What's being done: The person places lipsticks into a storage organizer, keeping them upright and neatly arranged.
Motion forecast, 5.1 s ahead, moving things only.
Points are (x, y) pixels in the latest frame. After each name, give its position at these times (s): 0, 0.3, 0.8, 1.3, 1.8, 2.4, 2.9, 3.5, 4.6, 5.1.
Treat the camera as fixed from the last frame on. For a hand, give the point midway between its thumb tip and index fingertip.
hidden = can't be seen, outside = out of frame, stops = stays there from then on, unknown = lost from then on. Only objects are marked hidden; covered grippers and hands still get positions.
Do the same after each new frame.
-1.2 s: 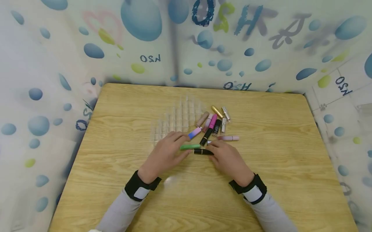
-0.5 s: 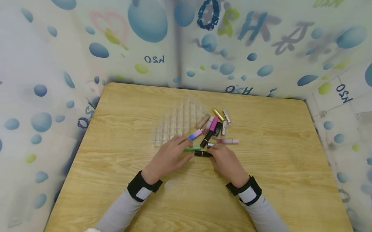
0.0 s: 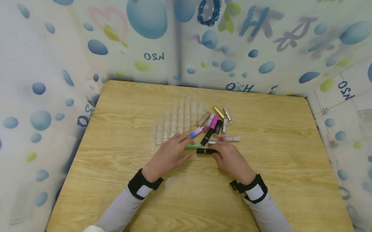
black lipstick with gold band: (206, 151) (204, 150) (200, 150) (199, 148) (196, 148) (191, 145) (179, 140) (163, 136) (152, 132) (153, 134)
left hand: (190, 150) (192, 150) (191, 150) (191, 151) (191, 151) (192, 147) (178, 142) (161, 136) (149, 131) (151, 135)
right hand: (208, 152) (206, 150) (202, 152) (201, 149) (195, 148) (189, 147) (192, 134) (193, 119) stops

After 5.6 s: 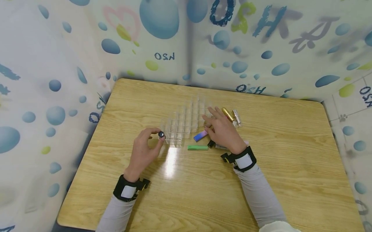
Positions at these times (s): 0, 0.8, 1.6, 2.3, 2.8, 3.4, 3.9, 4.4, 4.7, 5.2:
green lipstick: (198, 148) (198, 148) (198, 148) (198, 148) (199, 148) (201, 151) (202, 154) (202, 152) stops
left hand: (159, 136) (159, 134) (180, 143) (196, 152) (194, 151) (194, 152) (197, 155) stops
right hand: (201, 122) (200, 122) (202, 121) (203, 142) (200, 149) (202, 153) (203, 155) (202, 151) stops

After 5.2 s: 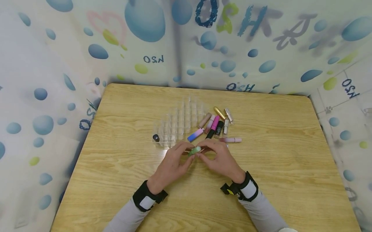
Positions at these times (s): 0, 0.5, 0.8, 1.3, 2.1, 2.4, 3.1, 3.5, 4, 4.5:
green lipstick: (195, 150) (194, 151) (190, 149) (179, 143) (163, 131) (159, 128) (154, 126) (155, 127) (156, 130) (157, 130)
left hand: (191, 153) (193, 153) (189, 150) (177, 145) (159, 130) (155, 126) (150, 124) (152, 126) (153, 129) (155, 130)
right hand: (192, 152) (191, 154) (190, 150) (196, 130) (193, 118) stops

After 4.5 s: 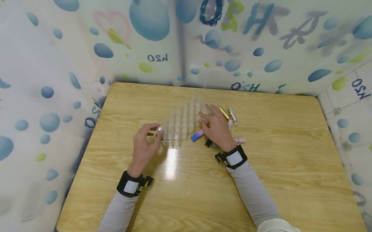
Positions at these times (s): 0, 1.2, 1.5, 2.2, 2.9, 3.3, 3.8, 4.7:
silver lipstick with flat cap: hidden hidden hidden (220, 146) (223, 147) (218, 151) (213, 152) (213, 146)
left hand: (158, 129) (167, 131) (181, 140) (200, 152) (203, 150) (208, 150) stops
right hand: (196, 117) (196, 117) (198, 119) (217, 140) (221, 147) (217, 153) (213, 154) (210, 149)

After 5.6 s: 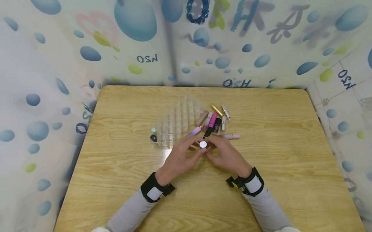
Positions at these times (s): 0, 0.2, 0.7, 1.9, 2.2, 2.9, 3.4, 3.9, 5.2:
silver lipstick with flat cap: (203, 145) (198, 143) (183, 138) (160, 125) (156, 121) (151, 119) (152, 120) (153, 122) (154, 124)
left hand: (202, 147) (197, 145) (183, 140) (156, 125) (153, 121) (148, 118) (149, 120) stops
right hand: (199, 150) (196, 149) (194, 134) (195, 113) stops

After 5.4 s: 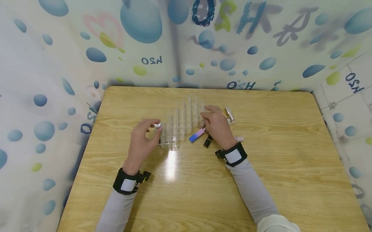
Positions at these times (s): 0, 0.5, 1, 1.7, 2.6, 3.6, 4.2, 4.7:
pale pink lipstick: (239, 139) hidden hidden (231, 140) (218, 151) (216, 153) (215, 150) (214, 148)
left hand: (158, 126) (183, 141) (198, 150) (205, 149) (210, 151) (210, 154) (210, 152) (210, 150)
right hand: (200, 114) (209, 122) (222, 133) (233, 140) (222, 150) (215, 154) (209, 151) (207, 149)

